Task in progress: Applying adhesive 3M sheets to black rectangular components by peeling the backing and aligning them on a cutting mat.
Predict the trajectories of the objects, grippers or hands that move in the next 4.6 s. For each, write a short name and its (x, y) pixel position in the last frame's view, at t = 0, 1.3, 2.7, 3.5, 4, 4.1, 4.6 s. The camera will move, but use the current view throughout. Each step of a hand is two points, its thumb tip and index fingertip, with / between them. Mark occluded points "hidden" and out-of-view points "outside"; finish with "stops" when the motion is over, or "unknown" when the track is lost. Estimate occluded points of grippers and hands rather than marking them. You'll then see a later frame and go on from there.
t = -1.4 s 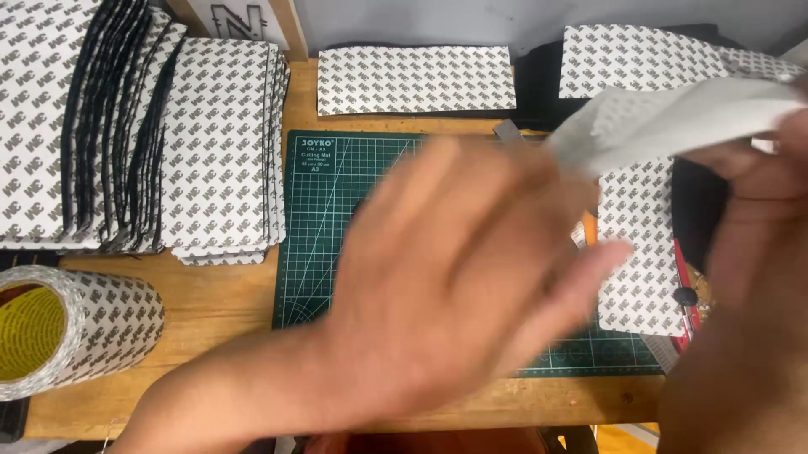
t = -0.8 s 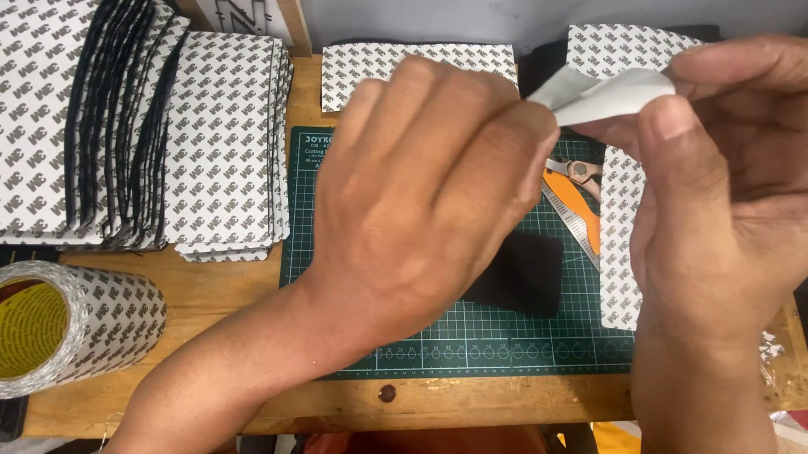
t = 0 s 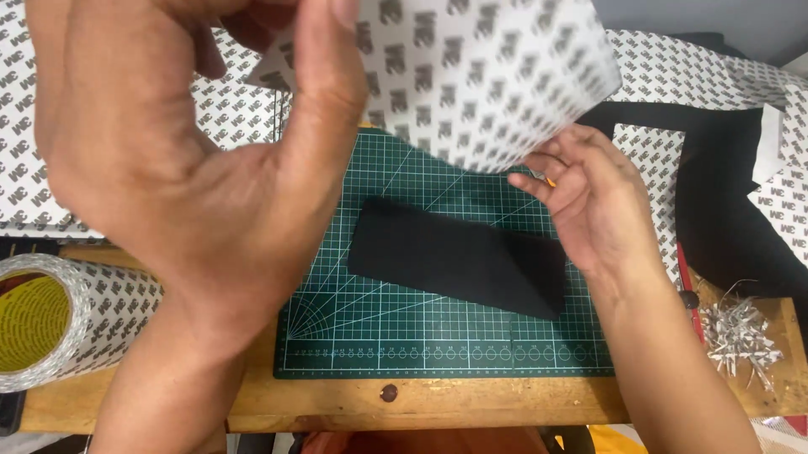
white 3M adhesive sheet: (473, 78) (471, 237) (459, 243) (458, 244) (454, 245) stops
black rectangular piece: (457, 257) (459, 289) (450, 288) stops
left hand: (351, 90)/(342, 98) (348, 240)/(345, 228) (336, 268)/(338, 252) (334, 271)/(328, 249) stops
right hand: (560, 140)/(561, 136) (586, 275)/(594, 257) (572, 264)/(582, 244) (576, 272)/(584, 258) (572, 273)/(581, 260) (572, 276)/(581, 262) (566, 270)/(575, 255)

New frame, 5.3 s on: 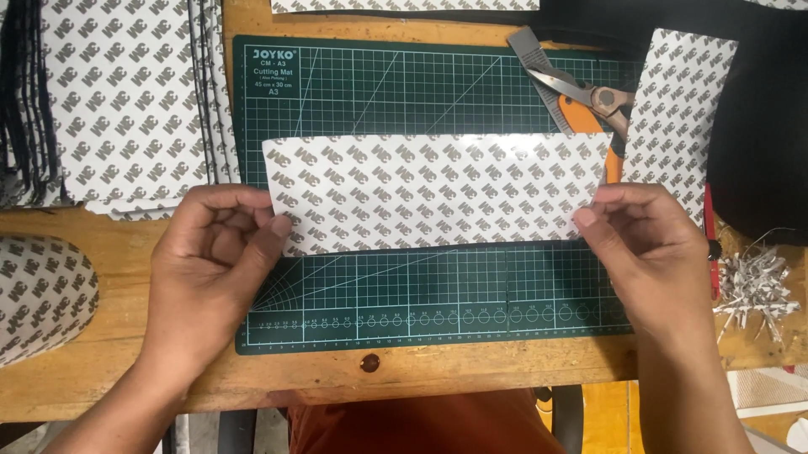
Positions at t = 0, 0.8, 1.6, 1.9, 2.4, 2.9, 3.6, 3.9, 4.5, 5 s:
white 3M adhesive sheet: (433, 192) (443, 178) (440, 185) (439, 188) (439, 188) (435, 192) (438, 194) (441, 195) stops
left hand: (281, 233)/(269, 204) (287, 229)/(267, 188) (293, 230)/(277, 188) (296, 231)/(284, 186) (299, 236)/(286, 191) (301, 242)/(286, 195) (308, 240)/(285, 198) (308, 245)/(286, 196) (311, 246)/(285, 199) (312, 247)/(290, 203)
right hand: (581, 218)/(595, 199) (591, 218)/(611, 189) (580, 227)/(592, 199) (576, 232)/(585, 203) (574, 232)/(582, 203) (577, 230)/(577, 204) (568, 242)/(584, 207) stops

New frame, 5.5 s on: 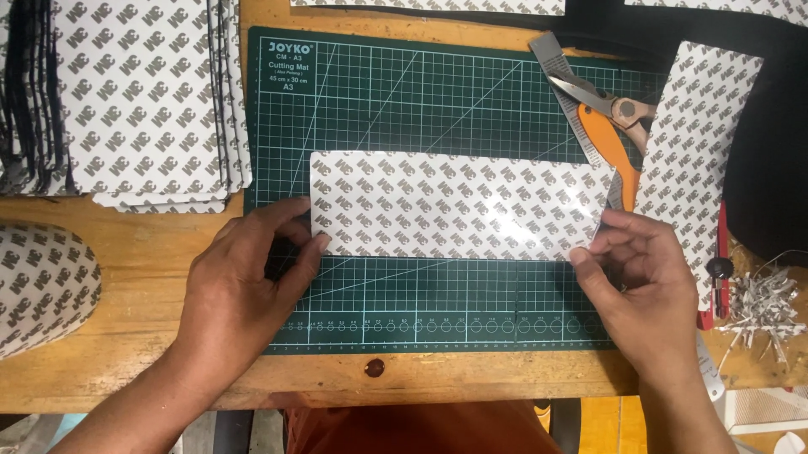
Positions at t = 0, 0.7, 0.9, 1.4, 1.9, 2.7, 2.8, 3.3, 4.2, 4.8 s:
white 3M adhesive sheet: (457, 207) (457, 208) (458, 209) (455, 209) (450, 207) (445, 205) (446, 204) (442, 204) (437, 204) (435, 204)
left hand: (321, 250)/(304, 206) (322, 250)/(307, 210) (321, 250)/(307, 211) (322, 250)/(306, 211) (320, 248)/(297, 205) (319, 247)/(297, 200) (319, 247)/(296, 199) (314, 240)/(293, 198) stops
right hand: (577, 257)/(604, 217) (575, 258)/(605, 214) (576, 257)/(606, 214) (576, 257)/(603, 215) (580, 254)/(592, 222) (575, 253)/(590, 219) (574, 252)/(588, 218) (573, 253)/(589, 218) (570, 251)/(584, 230) (568, 253)/(581, 232)

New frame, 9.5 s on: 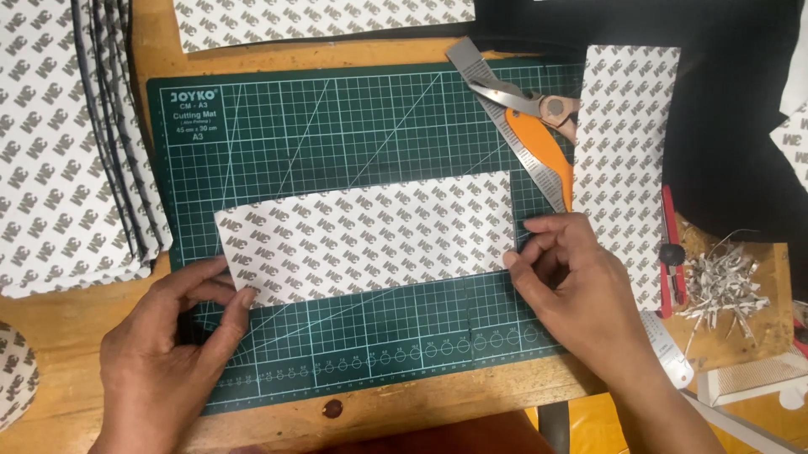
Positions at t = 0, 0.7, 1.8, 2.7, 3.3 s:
right hand: (509, 263)/(528, 232) (511, 268)/(510, 251) (527, 276)/(471, 238) (526, 269)/(478, 233) (518, 270)/(484, 228)

